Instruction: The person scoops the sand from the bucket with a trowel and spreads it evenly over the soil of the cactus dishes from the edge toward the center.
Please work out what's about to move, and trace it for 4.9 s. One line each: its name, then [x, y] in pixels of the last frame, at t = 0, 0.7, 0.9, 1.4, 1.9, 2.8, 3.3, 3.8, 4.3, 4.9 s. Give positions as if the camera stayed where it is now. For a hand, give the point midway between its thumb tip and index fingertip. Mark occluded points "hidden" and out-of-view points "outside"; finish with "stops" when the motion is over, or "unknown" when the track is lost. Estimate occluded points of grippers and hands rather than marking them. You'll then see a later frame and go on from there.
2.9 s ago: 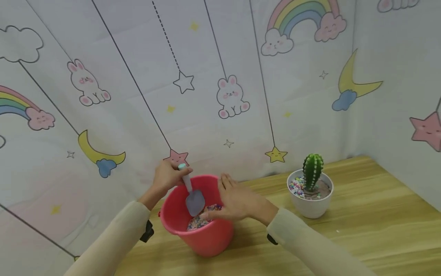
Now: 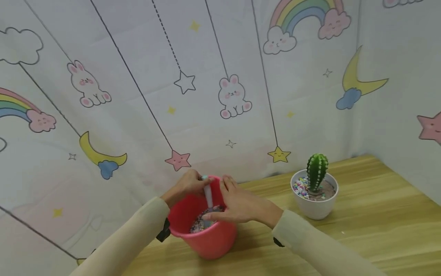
light blue plastic trowel: [209, 202] [212, 201] [211, 200] [209, 202] [208, 201] [204, 198] [198, 197] [189, 195] [182, 192] [180, 195]
left hand: [206, 184] [211, 182] [210, 181] [204, 180] [200, 179] [190, 176] [182, 177] [169, 176] [159, 174] [156, 178]

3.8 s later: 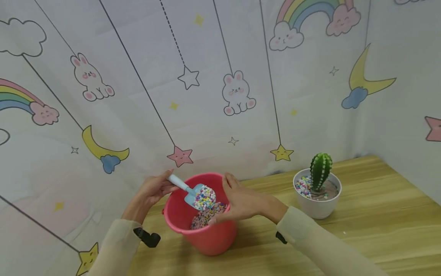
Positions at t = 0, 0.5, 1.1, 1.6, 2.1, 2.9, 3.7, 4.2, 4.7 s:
light blue plastic trowel: [191, 192] [184, 188] [182, 191] [180, 192] [180, 189] [197, 176] [226, 165] [240, 163] [256, 160]
left hand: [171, 172] [161, 170] [159, 173] [156, 174] [156, 169] [173, 157] [200, 145] [216, 143] [231, 141]

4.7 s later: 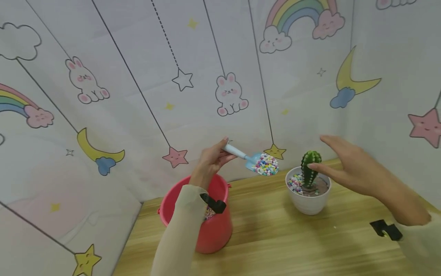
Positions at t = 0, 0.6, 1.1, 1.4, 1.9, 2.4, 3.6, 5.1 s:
light blue plastic trowel: [249, 159] [261, 159] [267, 161] [269, 163] [272, 166] [273, 168] [273, 169] [271, 164]
left hand: [225, 141] [235, 141] [241, 144] [244, 146] [248, 148] [248, 150] [250, 148] [251, 145]
right hand: [310, 153] [322, 162] [316, 172] [311, 175] [310, 180] [307, 184] [308, 189] [308, 184]

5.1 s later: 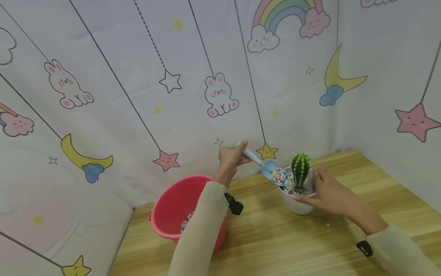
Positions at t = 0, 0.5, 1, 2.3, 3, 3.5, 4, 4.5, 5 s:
light blue plastic trowel: [263, 164] [263, 163] [264, 163] [266, 162] [258, 156] [239, 157] [214, 160] [183, 170] [176, 181]
left hand: [242, 145] [244, 143] [246, 140] [252, 138] [241, 130] [223, 129] [198, 131] [162, 142] [162, 154]
right hand: [300, 183] [301, 183] [299, 182] [298, 183] [298, 183] [299, 155] [274, 157] [245, 170] [222, 177]

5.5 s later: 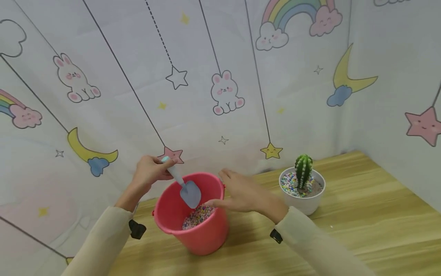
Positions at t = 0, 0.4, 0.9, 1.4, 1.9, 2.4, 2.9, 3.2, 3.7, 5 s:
light blue plastic trowel: [184, 186] [186, 189] [190, 193] [194, 198] [200, 198] [201, 198] [202, 198] [202, 197] [206, 196] [201, 199]
left hand: [172, 164] [174, 168] [181, 174] [187, 180] [195, 179] [192, 178] [194, 177] [195, 178] [199, 177] [191, 177]

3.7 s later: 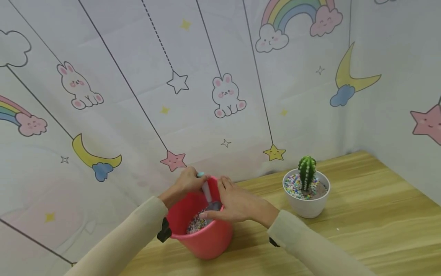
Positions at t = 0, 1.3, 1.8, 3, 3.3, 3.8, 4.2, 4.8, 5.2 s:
light blue plastic trowel: [209, 199] [204, 202] [199, 200] [177, 193] [176, 194] [176, 192] [178, 189] [191, 179] [206, 173]
left hand: [202, 180] [194, 180] [184, 179] [152, 176] [150, 178] [151, 176] [152, 173] [166, 163] [180, 156]

